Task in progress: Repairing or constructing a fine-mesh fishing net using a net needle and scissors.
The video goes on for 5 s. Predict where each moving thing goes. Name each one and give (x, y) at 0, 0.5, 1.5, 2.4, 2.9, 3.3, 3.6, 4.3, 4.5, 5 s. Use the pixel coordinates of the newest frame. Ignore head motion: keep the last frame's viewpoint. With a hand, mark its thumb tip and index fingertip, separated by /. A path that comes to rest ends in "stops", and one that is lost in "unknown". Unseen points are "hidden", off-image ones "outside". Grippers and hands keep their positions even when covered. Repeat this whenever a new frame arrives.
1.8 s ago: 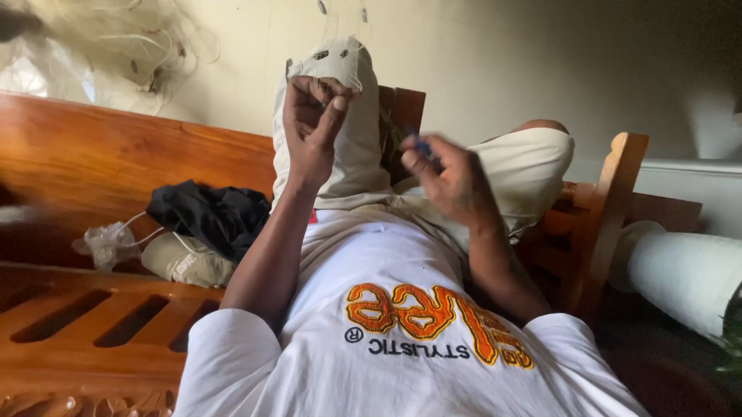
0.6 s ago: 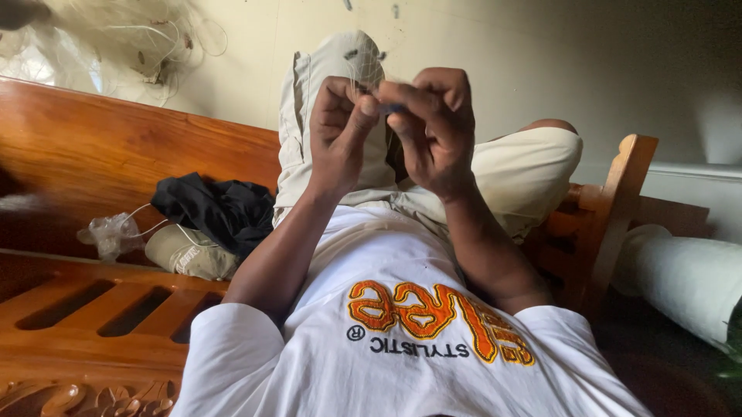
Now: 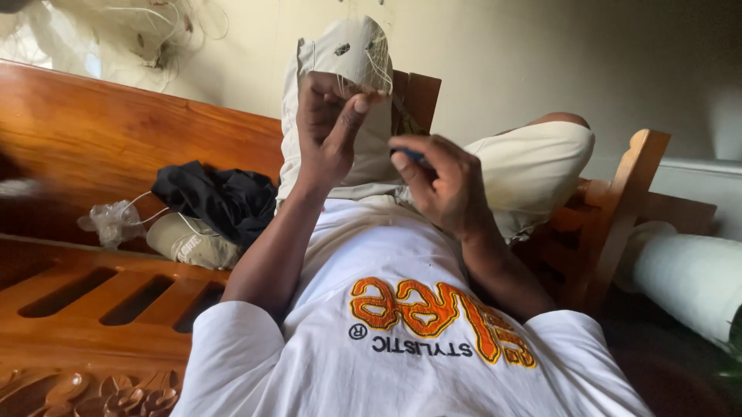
blue net needle: (410, 155) (395, 183) (410, 187) (402, 78) (412, 70) (383, 67) (534, 31) (424, 163) (428, 176) (421, 73)
fine-mesh fishing net with sinkers: (364, 67) (371, 80) (376, 75) (370, 53) (367, 54) (368, 43) (375, 48) (371, 54) (375, 57) (374, 64)
left hand: (362, 101)/(346, 100) (361, 110)/(348, 108) (368, 109)/(378, 97) (348, 62)/(347, 78) (352, 62)/(355, 82) (368, 68)/(365, 83) (367, 62)/(373, 77) (367, 75)/(373, 72) (370, 77)/(376, 72) (363, 93)/(361, 80)
right hand: (398, 157)/(393, 142) (384, 182)/(372, 171) (392, 183)/(382, 175) (412, 79)/(405, 66) (402, 61)/(406, 65) (382, 80)/(377, 36) (515, 37)/(514, 31) (410, 164)/(401, 158) (400, 166)/(391, 162) (429, 61)/(428, 48)

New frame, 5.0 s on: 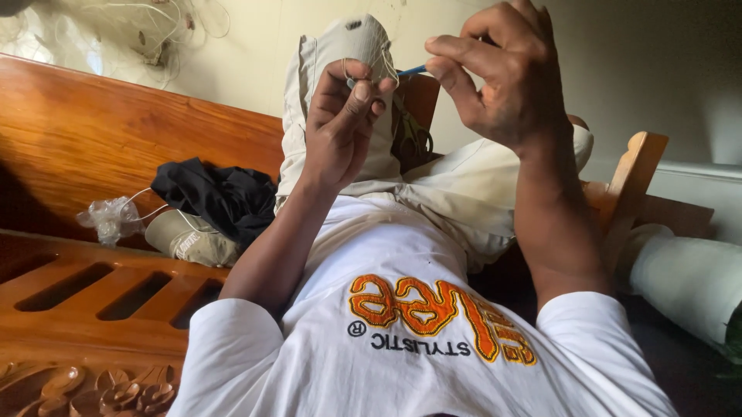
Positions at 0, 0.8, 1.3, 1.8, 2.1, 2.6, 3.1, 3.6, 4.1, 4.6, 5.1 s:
blue net needle: (422, 70) (400, 103) (494, 248) (425, 112) (398, 59) (398, 78) (464, 51) (448, 53) (437, 96) (427, 136) (419, 171)
fine-mesh fishing net with sinkers: (376, 60) (380, 50) (370, 47) (366, 46) (368, 56) (371, 60) (370, 63) (364, 57) (361, 60) (368, 67) (370, 70)
left hand: (365, 88)/(363, 76) (387, 93)/(395, 80) (389, 90)/(374, 61) (349, 61)/(349, 65) (340, 64)/(344, 75) (356, 76)/(358, 83) (372, 95)/(357, 83) (366, 86)/(350, 76) (367, 90)/(351, 79) (375, 98)/(369, 86) (375, 110)/(361, 99)
right hand: (430, 58)/(430, 45) (394, 136)/(399, 84) (473, 244)/(464, 230) (433, 139)/(432, 146) (397, 48)/(409, 49) (395, 82)/(387, 57) (454, 60)/(450, 47) (413, 60)/(399, 64) (375, 16)/(412, 66) unknown

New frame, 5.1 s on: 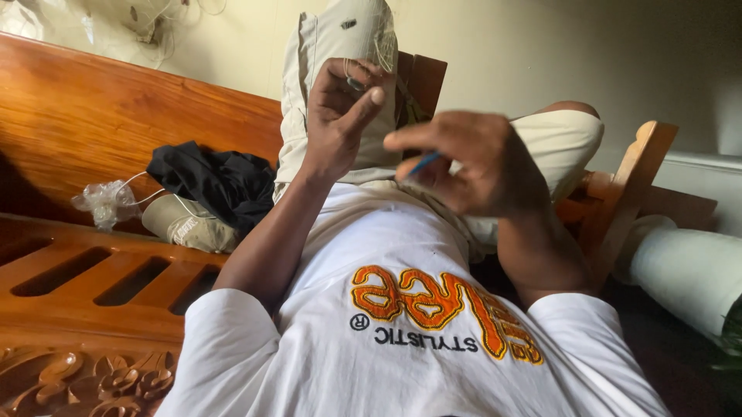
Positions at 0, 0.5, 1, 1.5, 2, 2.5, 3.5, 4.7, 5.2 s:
blue net needle: (427, 162) (407, 75) (422, 69) (375, 74) (492, 48) (456, 113) (426, 140) (421, 69) (475, 184)
fine-mesh fishing net with sinkers: (376, 51) (371, 44) (381, 44) (388, 32) (380, 46) (380, 49) (378, 43) (387, 41) (399, 32)
left hand: (380, 94)/(366, 82) (345, 61)/(343, 76) (358, 57)/(361, 72) (382, 65)/(383, 70) (366, 67)/(362, 76) (364, 71)/(362, 75) (388, 87)/(365, 77) (383, 65)/(383, 75) (401, 59)/(402, 65)
right hand: (398, 174)/(390, 145) (418, 73)/(410, 58) (409, 59)/(413, 70) (375, 82)/(375, 60) (483, 69)/(493, 44) (431, 113)/(428, 120) (408, 154)/(396, 138) (410, 79)/(429, 50) (439, 155)/(442, 157)

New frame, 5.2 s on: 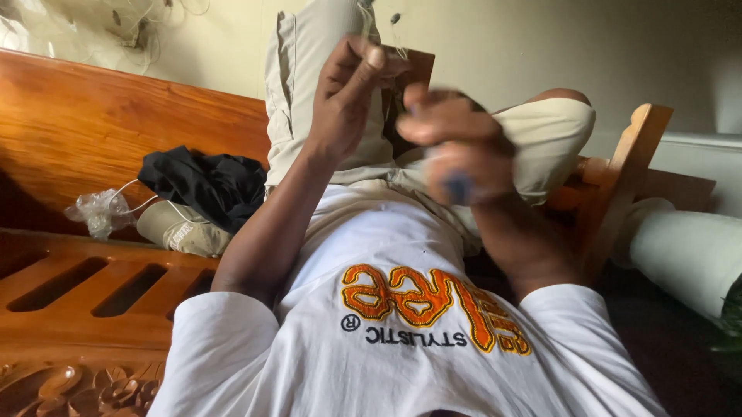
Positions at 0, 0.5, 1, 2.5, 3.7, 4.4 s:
blue net needle: (457, 185) (430, 120) (437, 137) (371, 92) (366, 86) (364, 86)
green-handled scissors: (394, 107) (394, 107) (394, 107) hidden (431, 64) (438, 58)
fine-mesh fishing net with sinkers: (376, 32) (361, 45) (361, 44) (353, 29) stops
left hand: (378, 59)/(381, 66) (354, 69)/(351, 76) (382, 69)/(360, 85) (314, 49)/(324, 55) (328, 59)/(329, 68) (336, 56)/(334, 68)
right hand: (419, 158)/(423, 159) (410, 126)/(413, 112) (410, 132)/(397, 129) (426, 131)/(423, 119) (442, 80)/(454, 47) (477, 64)/(460, 32)

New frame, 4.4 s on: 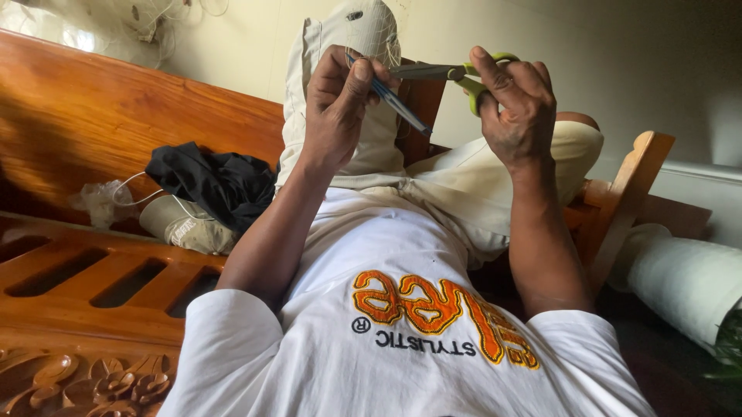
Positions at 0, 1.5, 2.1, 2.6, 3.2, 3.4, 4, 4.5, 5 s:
blue net needle: (388, 95) (391, 97) (383, 104) (397, 114) (404, 110) (397, 102) (389, 105) stops
green-handled scissors: (459, 73) (457, 71) (484, 62) (473, 42) (483, 46) (484, 46) (444, 85) (446, 82) (461, 65)
fine-mesh fishing net with sinkers: (380, 44) (382, 45) (381, 41) (396, 71) (400, 75) (400, 72) (385, 49) (384, 49) (379, 44)
left hand: (364, 65)/(360, 76) (368, 67)/(363, 77) (340, 55)/(346, 63) (359, 71)/(356, 75) (370, 75)/(374, 81) (374, 82)/(370, 85) (353, 77)/(355, 78) (360, 78)/(364, 81) (349, 68)/(355, 70)
right hand: (494, 81)/(482, 50) (494, 77)/(478, 47) (456, 84)/(477, 53) (420, 62)/(450, 37) (427, 66)/(463, 41) (428, 66)/(464, 42) (441, 97)/(455, 62) (445, 90)/(458, 58) (452, 92)/(465, 57)

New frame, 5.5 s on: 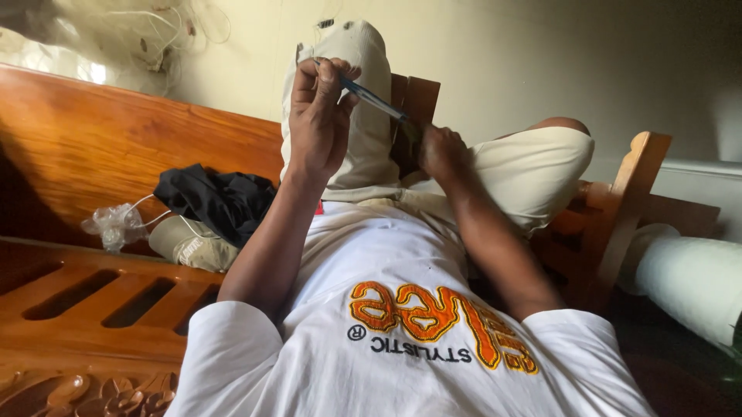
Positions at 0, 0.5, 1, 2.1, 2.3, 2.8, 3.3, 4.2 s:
blue net needle: (366, 95) (398, 110) (449, 90) (489, 86) (475, 95) (438, 105) (458, 98) outside
fine-mesh fishing net with sinkers: (332, 42) (372, 47) (404, 53) (375, 53) (359, 44) (357, 44) (345, 40) (358, 59)
left hand: (327, 71)/(328, 75) (381, 79)/(377, 84) (415, 75)/(413, 78) (410, 92)/(368, 81) (394, 75)/(353, 73) (373, 69)/(336, 77) (376, 70)/(340, 80) (384, 106)/(348, 98)
right hand: (434, 147)/(430, 141) (438, 104)/(435, 101) (453, 99)/(455, 84) (502, 70)/(492, 68) (490, 80)/(469, 73) (453, 103)/(430, 93) (466, 104)/(450, 101) outside

